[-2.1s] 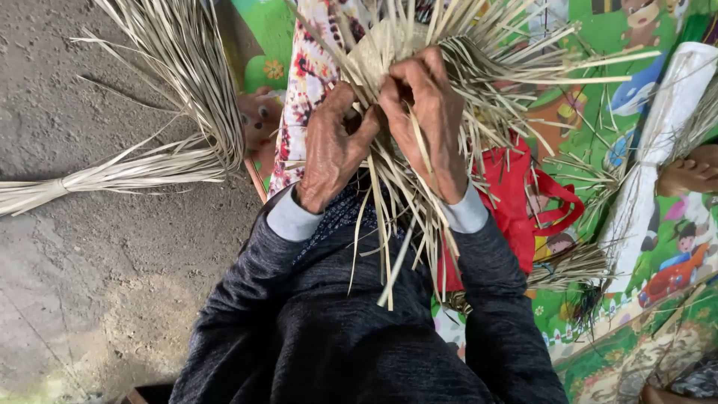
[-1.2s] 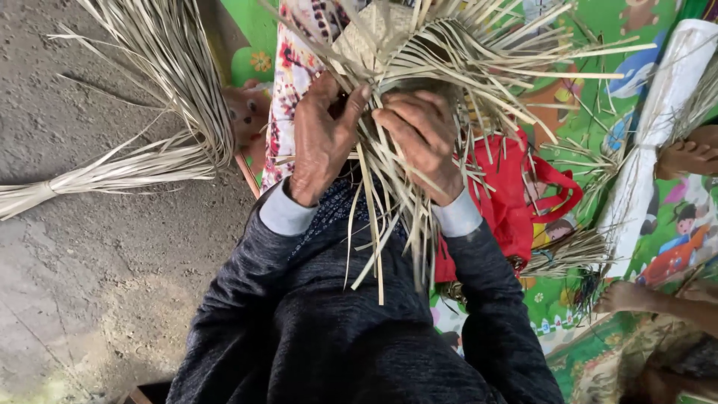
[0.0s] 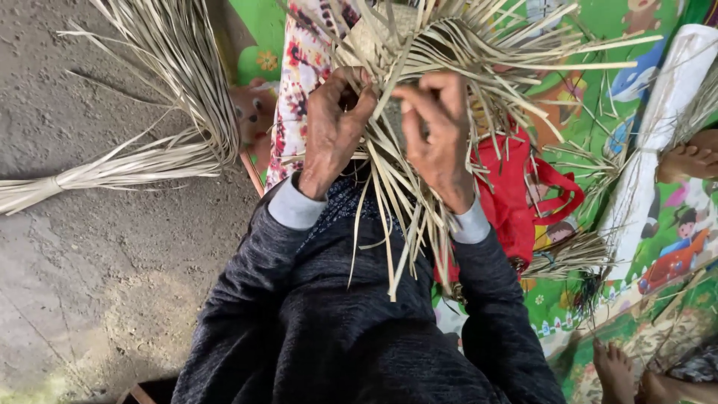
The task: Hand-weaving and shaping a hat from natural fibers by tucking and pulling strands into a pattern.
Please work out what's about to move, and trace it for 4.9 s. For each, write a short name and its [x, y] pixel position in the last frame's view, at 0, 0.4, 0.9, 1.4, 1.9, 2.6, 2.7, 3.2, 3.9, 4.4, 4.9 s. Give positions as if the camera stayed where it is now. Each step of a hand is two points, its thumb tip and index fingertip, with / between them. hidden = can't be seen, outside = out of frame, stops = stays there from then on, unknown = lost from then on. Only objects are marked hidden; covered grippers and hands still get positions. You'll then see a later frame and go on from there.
partly woven straw hat: [409, 70] [411, 68] [414, 68] [416, 66] [417, 65] [417, 65] [417, 64] [422, 68] [428, 70] [422, 70] [421, 69]
left hand: [368, 91]/[372, 90] [374, 88]/[374, 88] [376, 85]/[383, 69] [379, 83]/[376, 84] [380, 87]/[378, 97] [399, 90]/[378, 77] [394, 85]/[369, 72] [390, 81]/[384, 88] [396, 76]/[386, 79] [380, 75]/[380, 66] [379, 74]/[379, 78]
right hand: [409, 99]/[399, 90] [402, 75]/[406, 71] [377, 78]/[379, 61] [410, 76]/[408, 74] [404, 77]/[381, 55] [387, 70]/[393, 60] [392, 62]/[392, 63] [408, 24]/[405, 19] [420, 104]/[412, 86] [424, 89]/[419, 79] [413, 89]/[411, 88]

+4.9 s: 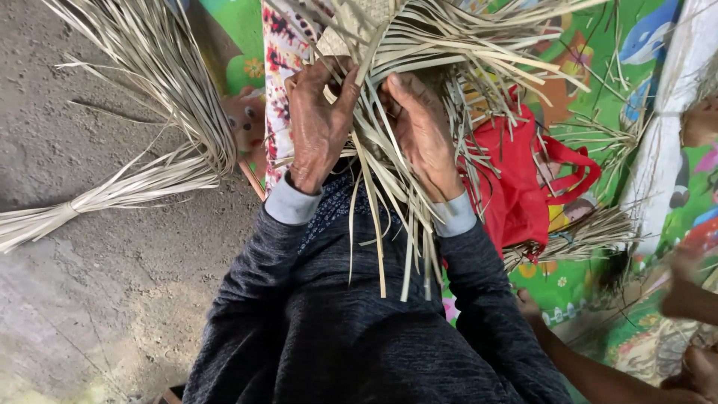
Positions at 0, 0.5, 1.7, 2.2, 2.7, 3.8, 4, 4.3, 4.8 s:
partly woven straw hat: [398, 62] [398, 61] [392, 61] [397, 64] [395, 61] [405, 65] [407, 73] stops
left hand: [356, 72]/[357, 76] [357, 73]/[361, 77] [360, 75]/[349, 95] [362, 75]/[359, 81] [359, 73]/[357, 77] [344, 97]/[342, 75] [362, 63]/[357, 79] [368, 69]/[337, 93] [360, 62]/[360, 59]
right hand: [392, 83]/[391, 83] [386, 84]/[386, 87] [370, 44]/[361, 32] [358, 17]/[373, 21] outside [333, 136]/[340, 133] [315, 175]/[318, 164] [303, 178]/[304, 172] [303, 187]/[304, 179]

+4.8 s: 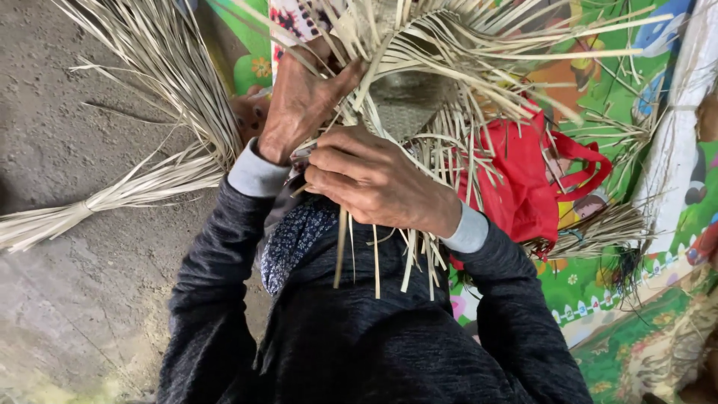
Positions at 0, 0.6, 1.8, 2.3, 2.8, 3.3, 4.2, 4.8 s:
partly woven straw hat: [409, 70] [403, 75] [389, 74] stops
left hand: [363, 55]/[363, 52] [323, 103]/[310, 113] [332, 105]/[327, 111] [332, 110]/[334, 128] [333, 110]/[333, 127] [340, 98]/[339, 120] [326, 95]/[338, 97] [328, 94]/[333, 95]
right hand: [308, 181]/[309, 173] [299, 169]/[282, 163] [371, 116]/[363, 93] [353, 94]/[341, 90] [344, 90]/[342, 82] [346, 86]/[340, 76] [345, 100]/[343, 93] [322, 79]/[332, 63]

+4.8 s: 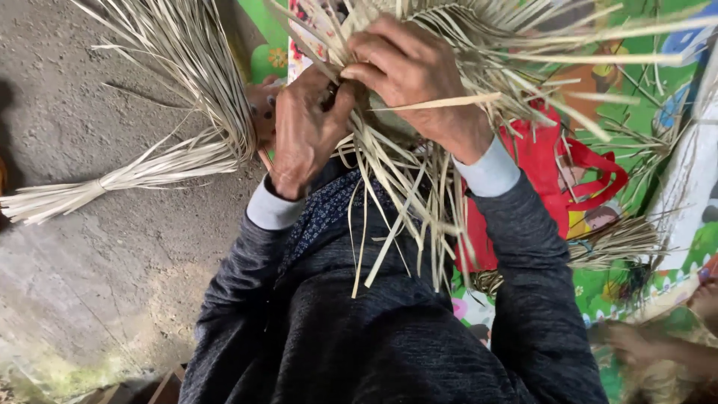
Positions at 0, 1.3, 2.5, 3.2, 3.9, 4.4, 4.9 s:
partly woven straw hat: [413, 67] [408, 61] [420, 55] [420, 58] [426, 61] [425, 55] [438, 50]
left hand: [348, 84]/[353, 86] [376, 74]/[378, 69] [367, 64]/[359, 83] [378, 60]/[373, 69] [373, 64]/[375, 64] [375, 59]/[367, 33] [375, 53]/[370, 73]
right hand: [343, 69]/[355, 53] [379, 41]/[384, 46] [377, 107]/[375, 101] [405, 50]/[405, 50] [373, 23]/[373, 44] [384, 55]/[382, 34] [383, 86]/[388, 79]

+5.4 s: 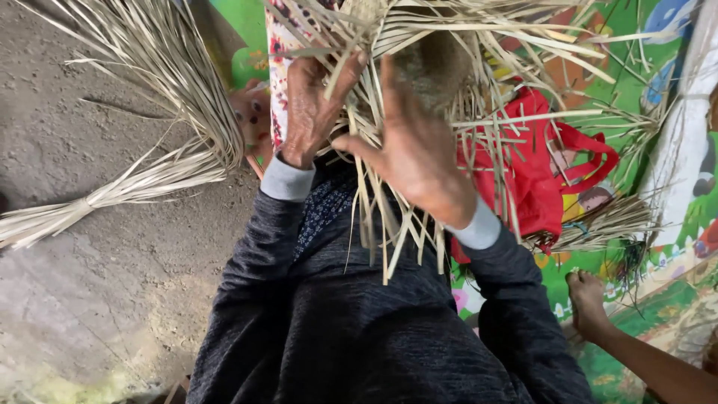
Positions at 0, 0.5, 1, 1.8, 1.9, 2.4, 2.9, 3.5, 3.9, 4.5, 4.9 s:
partly woven straw hat: [409, 50] [404, 66] [403, 64] [404, 51] stops
single straw strand: hidden hidden hidden hidden hidden hidden hidden hidden hidden [220, 119] [263, 199]
right hand: [339, 137]/[387, 52] [364, 145]/[361, 90] [362, 133]/[363, 79] [355, 104]/[362, 77] [361, 99]/[361, 79] [396, 84]/[393, 80] [554, 159]/[550, 121] [560, 154]/[554, 124] [545, 145]/[539, 121] [469, 166]/[459, 150] [271, 224]/[273, 214]

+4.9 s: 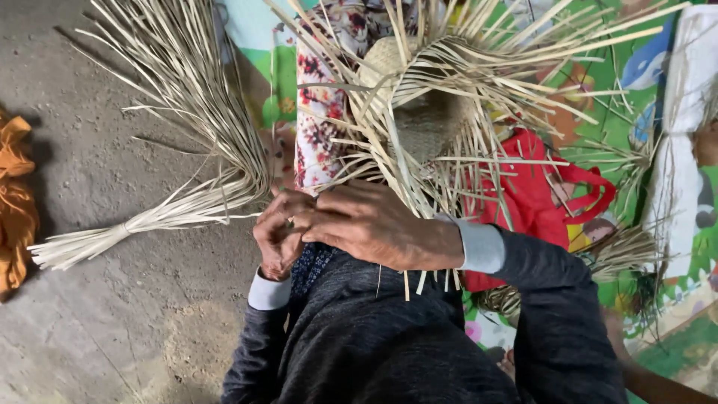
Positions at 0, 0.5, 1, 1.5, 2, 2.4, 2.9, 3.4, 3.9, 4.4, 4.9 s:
single straw strand: [301, 213] [526, 159] [406, 121] [407, 135] [403, 150] [425, 136] [368, 126] [355, 138] [335, 139] [337, 140] hidden
left hand: [312, 213]/[315, 212] [266, 162]/[268, 170] [348, 170]/[354, 169] [390, 146]/[395, 150] [349, 177]/[351, 179] [259, 139]/[266, 142] [359, 138]/[357, 129] [347, 136]/[352, 127] [277, 151]/[278, 148] [290, 164]/[294, 160] [359, 130]/[364, 121]
right hand: [312, 231]/[313, 223] [516, 169]/[487, 178] [501, 130]/[497, 113] [423, 140]/[433, 117] [417, 197]/[407, 191] [466, 150]/[454, 149] [380, 122]/[387, 121] [370, 122]/[379, 125] [364, 119]/[375, 118] [369, 118]/[372, 118] [375, 120]/[374, 119]

